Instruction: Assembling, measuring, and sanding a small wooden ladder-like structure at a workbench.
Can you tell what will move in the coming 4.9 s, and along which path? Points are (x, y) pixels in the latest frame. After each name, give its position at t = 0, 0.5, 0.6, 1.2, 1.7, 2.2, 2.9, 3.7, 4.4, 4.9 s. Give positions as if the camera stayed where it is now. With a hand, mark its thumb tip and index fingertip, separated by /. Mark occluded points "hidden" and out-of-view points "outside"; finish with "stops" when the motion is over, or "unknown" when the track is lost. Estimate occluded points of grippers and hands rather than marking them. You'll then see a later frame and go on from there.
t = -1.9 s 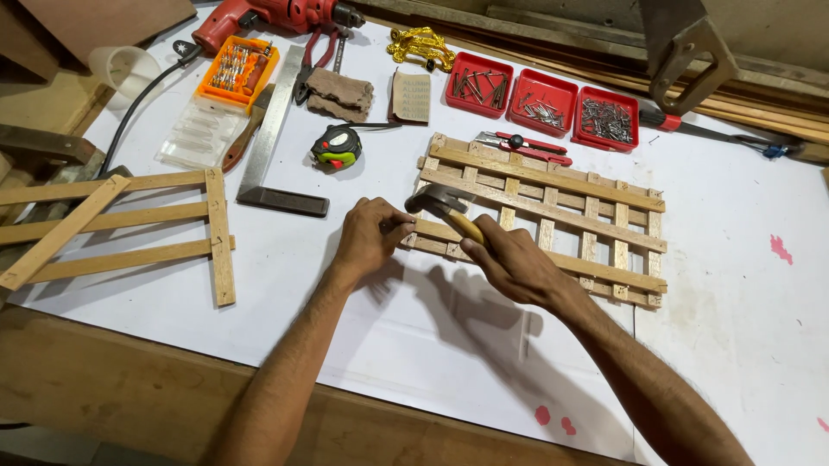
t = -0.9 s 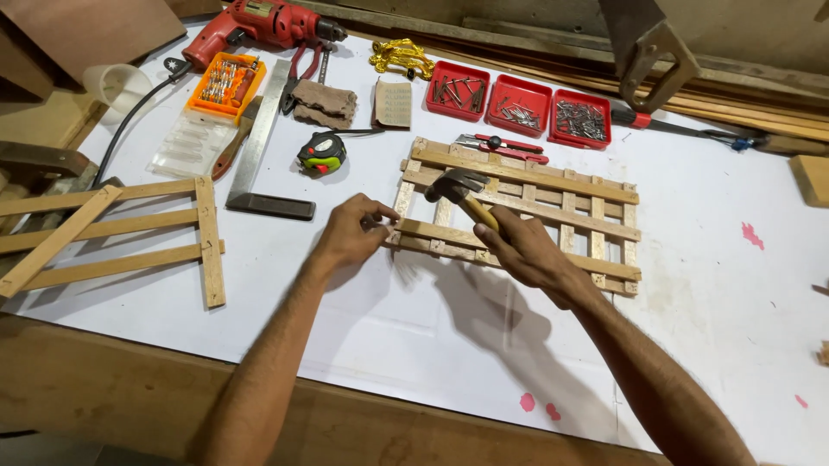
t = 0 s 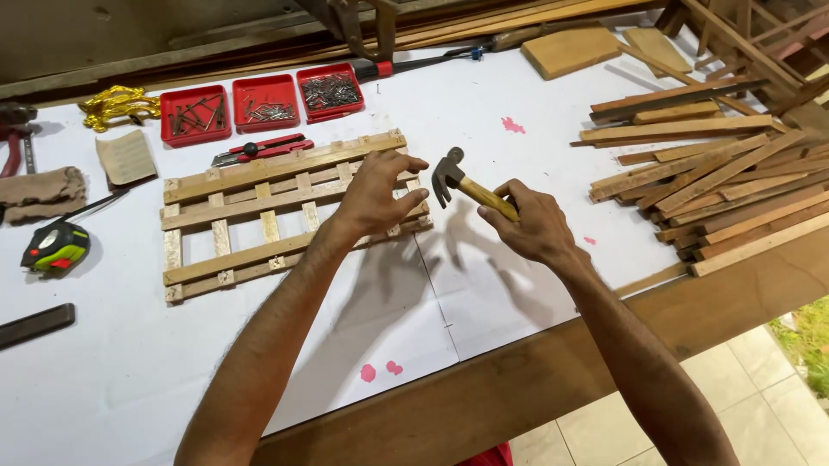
claw hammer with wooden handle: (495, 203) (501, 200) (496, 195) (480, 194) (477, 205) (475, 211) (479, 206) (510, 207) stops
left hand: (425, 198)/(423, 169) (409, 206)/(404, 200) (409, 206)/(404, 203) (384, 211)/(384, 206) (407, 211)/(400, 210) (406, 213)/(396, 213) (405, 211)/(398, 213) (336, 215)/(332, 209) (152, 283)/(150, 271) (160, 287)/(156, 278)
right hand: (483, 213)/(497, 205) (493, 202)/(506, 198) (492, 192)/(500, 198) (474, 190)/(481, 203) (473, 197)/(481, 212) (469, 200)/(477, 214) (472, 197)/(476, 209) (421, 194)/(430, 175) (283, 254)/(285, 244) (283, 256)/(284, 247)

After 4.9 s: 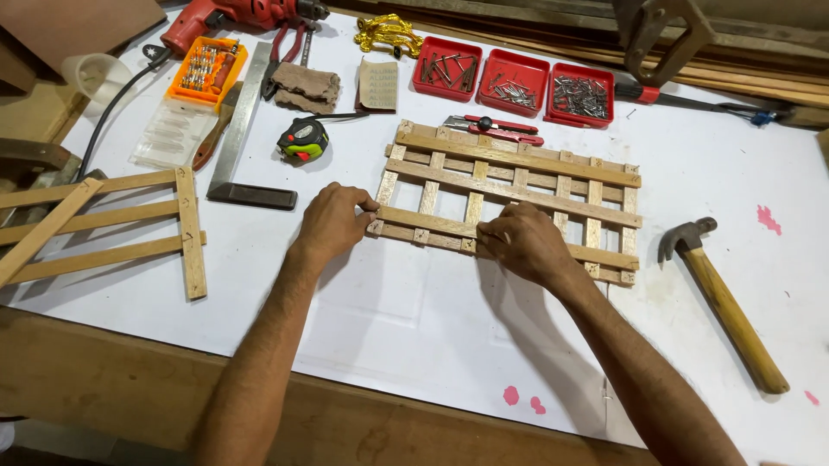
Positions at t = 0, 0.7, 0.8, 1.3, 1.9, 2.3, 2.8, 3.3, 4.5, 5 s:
claw hammer with wooden handle: (723, 302) (723, 302) (723, 302) (723, 302) (706, 280) (721, 281) (702, 295) (718, 305) (726, 310) (726, 310)
left hand: (372, 218)/(372, 208) (602, 252)/(601, 236) (617, 258)/(615, 241) (619, 266)/(612, 258) (609, 265)/(604, 260) (599, 261)/(601, 259) (604, 266)/(603, 259) (614, 265)/(606, 262) (371, 211)/(371, 201) (373, 211)/(371, 203)
right hand: (482, 242)/(483, 232) (653, 264)/(653, 251) (658, 270)/(658, 254) (647, 278)/(647, 262) (710, 263)/(711, 261) (721, 268)/(711, 279) (689, 280)/(685, 284) (690, 276)/(709, 281) (408, 224)/(409, 214) (407, 224)/(410, 217)

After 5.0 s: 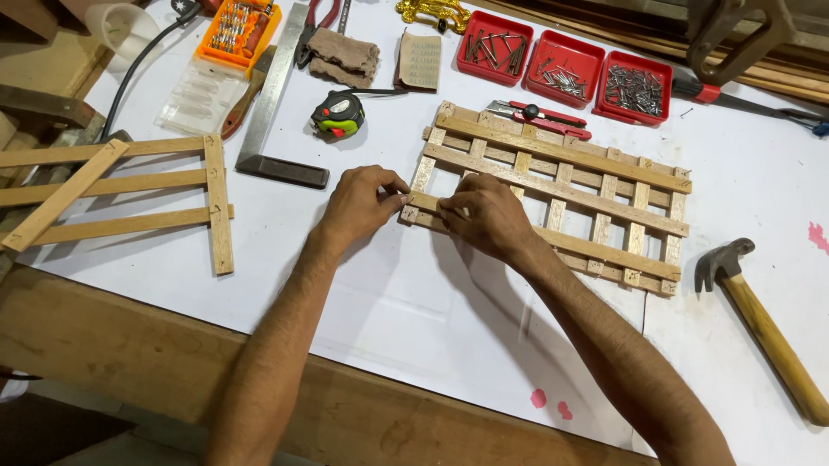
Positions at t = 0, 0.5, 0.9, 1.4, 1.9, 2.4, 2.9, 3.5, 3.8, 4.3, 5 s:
claw hammer with wooden handle: (767, 329) (767, 329) (767, 329) (746, 328) (711, 259) (520, 188) (469, 194) (459, 204) (457, 204) (553, 202) (812, 360)
left hand: (405, 199)/(404, 190) (463, 184)/(463, 170) (674, 237)/(676, 222) (716, 293)/(731, 275) (697, 233)/(722, 200) (419, 178)/(424, 161) (403, 198)/(405, 189) (405, 202)/(405, 188) (403, 201)/(403, 188) (417, 195)/(422, 187) (742, 335)/(797, 274)
right hand: (440, 215)/(443, 207) (503, 221)/(504, 201) (701, 267)/(709, 256) (737, 314)/(759, 307) (726, 251)/(719, 261) (508, 198)/(508, 203) (456, 202)/(466, 204) (445, 209)/(459, 217) (445, 213)/(459, 222) (549, 197)/(554, 217) (803, 343)/(812, 336)

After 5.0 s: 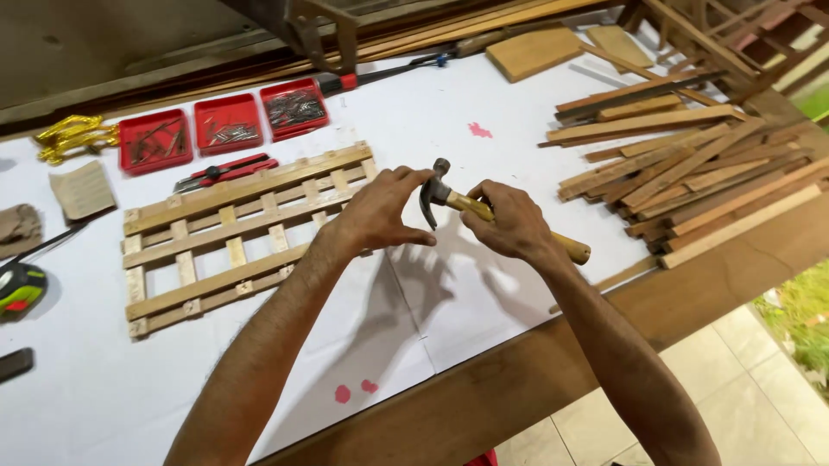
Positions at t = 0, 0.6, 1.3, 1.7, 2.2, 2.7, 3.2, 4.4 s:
claw hammer with wooden handle: (499, 219) (546, 235) (529, 238) stops
left hand: (431, 237)/(431, 176) (481, 239)/(477, 204) (301, 257)/(285, 226) (249, 263)/(218, 239) (245, 262)/(216, 237) (243, 261)/(216, 237) (251, 267)/(225, 238) (258, 235)/(255, 229)
right hand: (466, 216)/(475, 206) (510, 228)/(515, 211) (345, 230)/(345, 221) (312, 221)/(296, 210) (309, 216)/(296, 207) (312, 216)/(298, 206) (319, 255)/(316, 243) (335, 208)/(333, 198)

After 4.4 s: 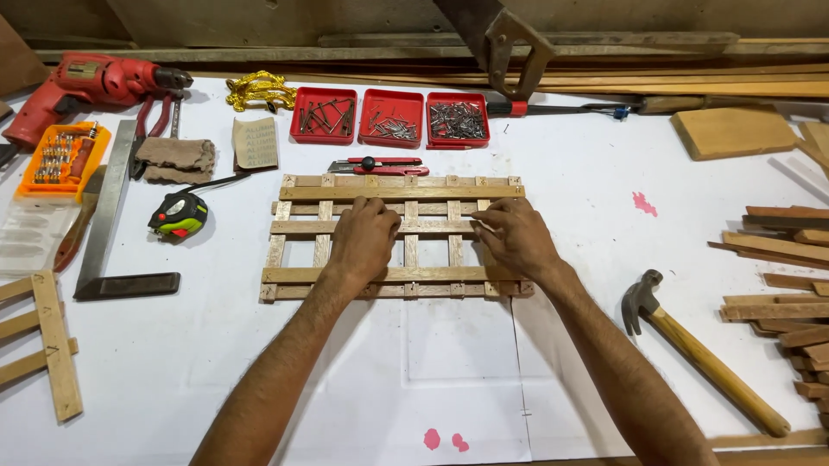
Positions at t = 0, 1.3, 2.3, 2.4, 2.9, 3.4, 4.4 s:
green and black tape measure: (179, 216) (179, 216) (267, 210) (290, 201) (360, 183) (372, 181) (381, 204)
left hand: (395, 231)/(393, 224) (196, 245)/(139, 210) (280, 230)/(266, 200) (295, 211)/(286, 188) (338, 182)/(338, 174) (343, 187)/(338, 178) (255, 217)/(247, 208)
right hand: (477, 230)/(476, 218) (192, 235)/(208, 188) (275, 236)/(235, 184) (287, 229)/(265, 173) (335, 188)/(351, 177) (354, 188)/(356, 172) (363, 214)/(369, 183)

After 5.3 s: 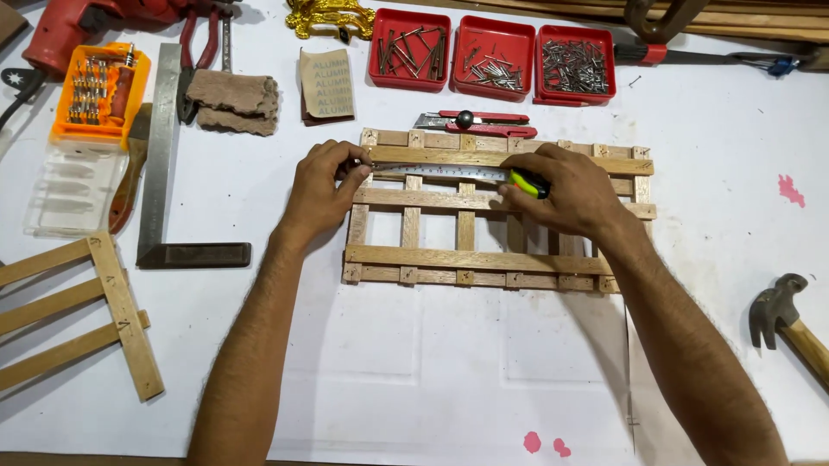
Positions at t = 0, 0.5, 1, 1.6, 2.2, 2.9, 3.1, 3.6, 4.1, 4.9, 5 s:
green and black tape measure: (527, 183) (532, 188) (691, 211) (730, 231) (449, 324) (139, 228) (155, 214) (166, 251) (181, 303) hidden hidden
left hand: (368, 169)/(365, 162) (369, 170)/(366, 163) (460, 180)/(458, 173) (471, 180)/(468, 173) (359, 259)/(341, 237) (154, 214)/(142, 194) (167, 211)/(161, 189) (215, 199)/(208, 185) (503, 215)/(497, 201) outside outside
right hand: (504, 192)/(512, 168) (504, 195)/(507, 170) (636, 210)/(635, 183) (664, 227)/(671, 194) (426, 295)/(426, 212) (185, 245)/(162, 183) (196, 235)/(175, 175) (255, 217)/(253, 175) (527, 251)/(546, 214) outside outside

